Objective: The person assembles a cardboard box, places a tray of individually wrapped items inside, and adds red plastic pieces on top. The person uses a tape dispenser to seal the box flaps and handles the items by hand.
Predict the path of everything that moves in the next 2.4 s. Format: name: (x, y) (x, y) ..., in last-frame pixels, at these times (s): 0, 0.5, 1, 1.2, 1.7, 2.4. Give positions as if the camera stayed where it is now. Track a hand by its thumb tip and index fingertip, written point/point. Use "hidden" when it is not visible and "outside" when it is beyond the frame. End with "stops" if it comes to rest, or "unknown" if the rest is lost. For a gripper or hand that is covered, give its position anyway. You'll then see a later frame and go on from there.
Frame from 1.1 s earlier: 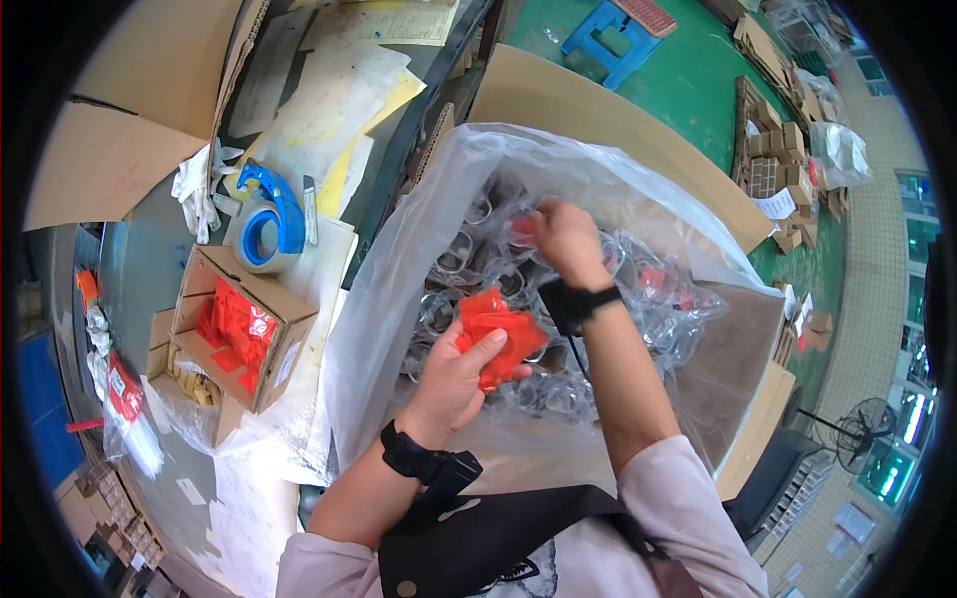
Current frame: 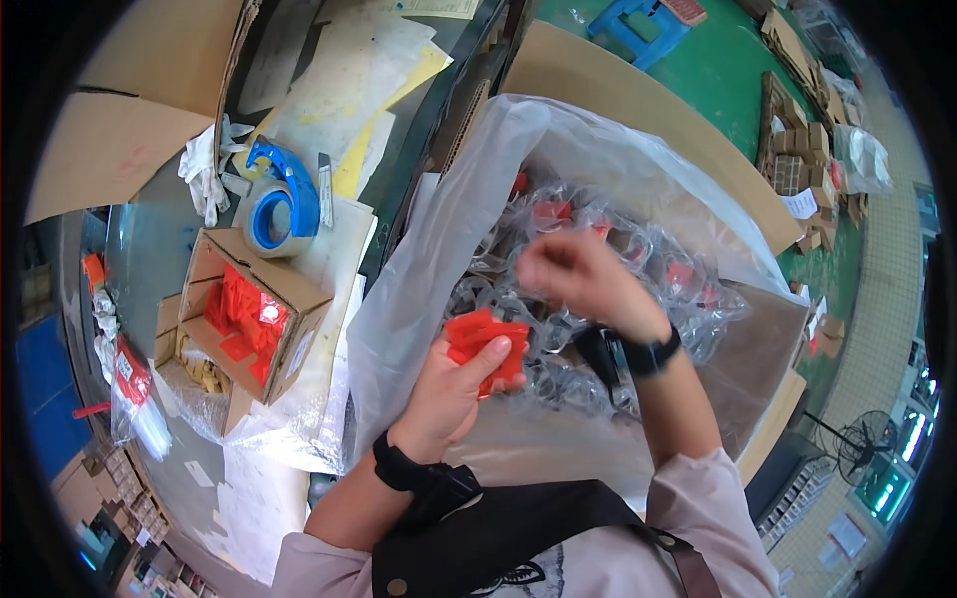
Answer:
stack of red plastic pieces: (486, 347) (488, 344) (489, 355) (509, 358) (530, 370) (598, 371)
red plastic piece: hidden hidden (599, 280) (549, 272) stops
red plastic piece: hidden hidden hidden hidden (617, 337) (611, 301)
left hand: (505, 339)/(504, 319) (496, 329)/(493, 321) (517, 349)/(512, 343) (520, 346)/(522, 330) (563, 377)/(557, 365) (623, 383)/(615, 372)
right hand: (526, 275)/(528, 264) (512, 247)/(507, 239) (589, 288)/(586, 278) (575, 270)/(561, 259) (616, 350)/(615, 345) (663, 339)/(662, 328)

